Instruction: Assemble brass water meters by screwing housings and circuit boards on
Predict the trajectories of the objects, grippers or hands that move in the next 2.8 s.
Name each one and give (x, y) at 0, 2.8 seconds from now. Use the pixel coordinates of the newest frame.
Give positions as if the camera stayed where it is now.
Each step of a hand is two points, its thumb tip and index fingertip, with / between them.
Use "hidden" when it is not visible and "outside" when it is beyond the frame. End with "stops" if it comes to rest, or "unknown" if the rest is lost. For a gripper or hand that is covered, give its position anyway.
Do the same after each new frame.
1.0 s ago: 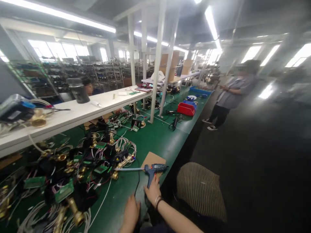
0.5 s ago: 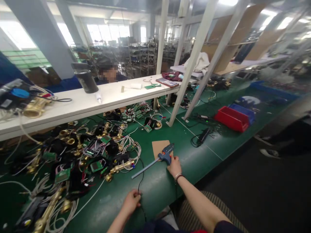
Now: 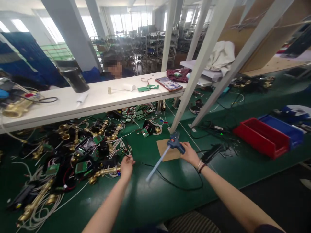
blue hot glue gun: (174, 142) (170, 154)
brown cardboard square: (169, 150) (179, 153)
left hand: (133, 155)/(132, 155) (103, 222)/(97, 219)
right hand: (182, 154)/(178, 143) (198, 191)/(194, 192)

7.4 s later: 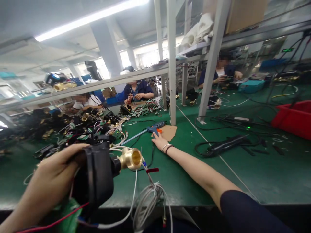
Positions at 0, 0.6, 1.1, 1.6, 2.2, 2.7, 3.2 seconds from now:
blue hot glue gun: (155, 129) (160, 136) (152, 131) (157, 133) (157, 131) (160, 130) (163, 127)
brown cardboard square: (167, 133) (167, 133) (160, 128) (150, 125) stops
brass water meter with black housing, circuit board and cables: (104, 172) (136, 155) (130, 156) (130, 166) (139, 167) (130, 173) (131, 169)
left hand: (87, 153)/(91, 151) (128, 154)/(131, 155) (123, 166)/(127, 166) (126, 173)/(131, 172) (138, 160)/(142, 164) (132, 173)/(138, 173) (132, 167)/(137, 168)
right hand: (153, 144)/(151, 140) (165, 155)/(158, 152) (154, 138)/(157, 133) (161, 141)/(161, 133) (160, 151)/(155, 148) (172, 160)/(173, 161) (175, 145)/(174, 142)

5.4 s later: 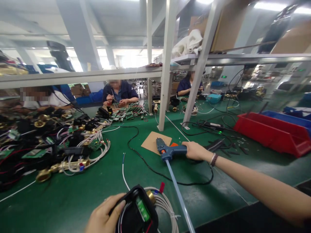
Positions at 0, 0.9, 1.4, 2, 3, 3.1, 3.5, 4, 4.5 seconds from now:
blue hot glue gun: (168, 150) (154, 144) (155, 138) (138, 143) (156, 137) (156, 137) (157, 140) stops
brown cardboard square: (155, 142) (155, 142) (137, 140) (123, 144) (146, 137) stops
brass water meter with black housing, circuit board and cables: (138, 210) (126, 202) (126, 202) (126, 202) (126, 202) (133, 209) (130, 199) (127, 230) (114, 209)
left hand: (124, 200)/(129, 196) (122, 183)/(129, 182) (132, 148)/(131, 143) (114, 153)/(118, 148) (124, 194)/(132, 183) outside/(132, 208) (123, 187)/(125, 186) (122, 202)/(126, 192) (108, 208)/(110, 199)
right hand: (188, 153)/(183, 151) (171, 148)/(165, 145) (171, 147)/(166, 143) (155, 143)/(149, 140) (172, 140)/(165, 134) (170, 142)/(163, 133) (162, 172)/(166, 178) (138, 191)/(133, 192) (156, 208)/(153, 206)

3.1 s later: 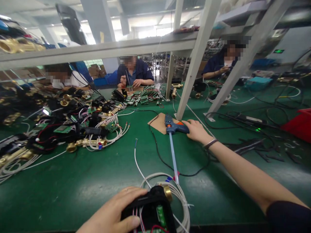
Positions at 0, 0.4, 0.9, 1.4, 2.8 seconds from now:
brass water meter with black housing, circuit board and cables: (151, 210) (146, 195) outside (129, 198) outside
left hand: (137, 218)/(145, 195) (137, 175)/(139, 172) (136, 188)/(140, 179) (123, 189)/(125, 179) (156, 219)/(157, 203)
right hand: (188, 133)/(181, 122) (178, 165)/(181, 170) (156, 189)/(150, 187) (171, 203)/(167, 199) (153, 176)/(151, 176)

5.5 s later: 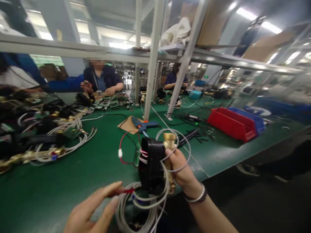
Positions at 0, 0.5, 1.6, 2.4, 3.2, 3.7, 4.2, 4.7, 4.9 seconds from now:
brass water meter with black housing, circuit board and cables: (158, 163) (163, 171) (154, 169) (148, 179) (122, 192) (114, 184) (120, 180) stops
left hand: (114, 198)/(119, 183) (114, 159)/(113, 150) (116, 184)/(118, 182) (109, 155)/(115, 156) (106, 153)/(113, 152) (85, 174)/(96, 165) (123, 208)/(104, 184) (129, 201)/(116, 179) (124, 203)/(117, 179)
right hand: (161, 148)/(157, 148) (160, 151)/(159, 152) (159, 157)/(161, 154) (155, 179)/(151, 175) (121, 198)/(119, 204) (131, 183)/(131, 187) (121, 205)/(126, 213) (118, 196)/(127, 206) (118, 197)/(125, 210)

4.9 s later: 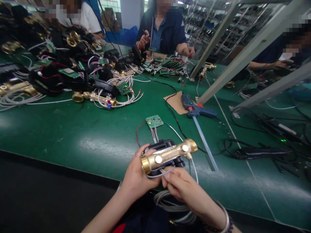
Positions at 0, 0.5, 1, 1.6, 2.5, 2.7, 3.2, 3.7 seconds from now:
right hand: (161, 173)/(163, 186) (167, 183)/(169, 198) (163, 179)/(163, 193) (167, 180)/(168, 191) (169, 173)/(159, 174) (172, 178)/(161, 179) (176, 180)/(167, 179) (176, 181)/(163, 181)

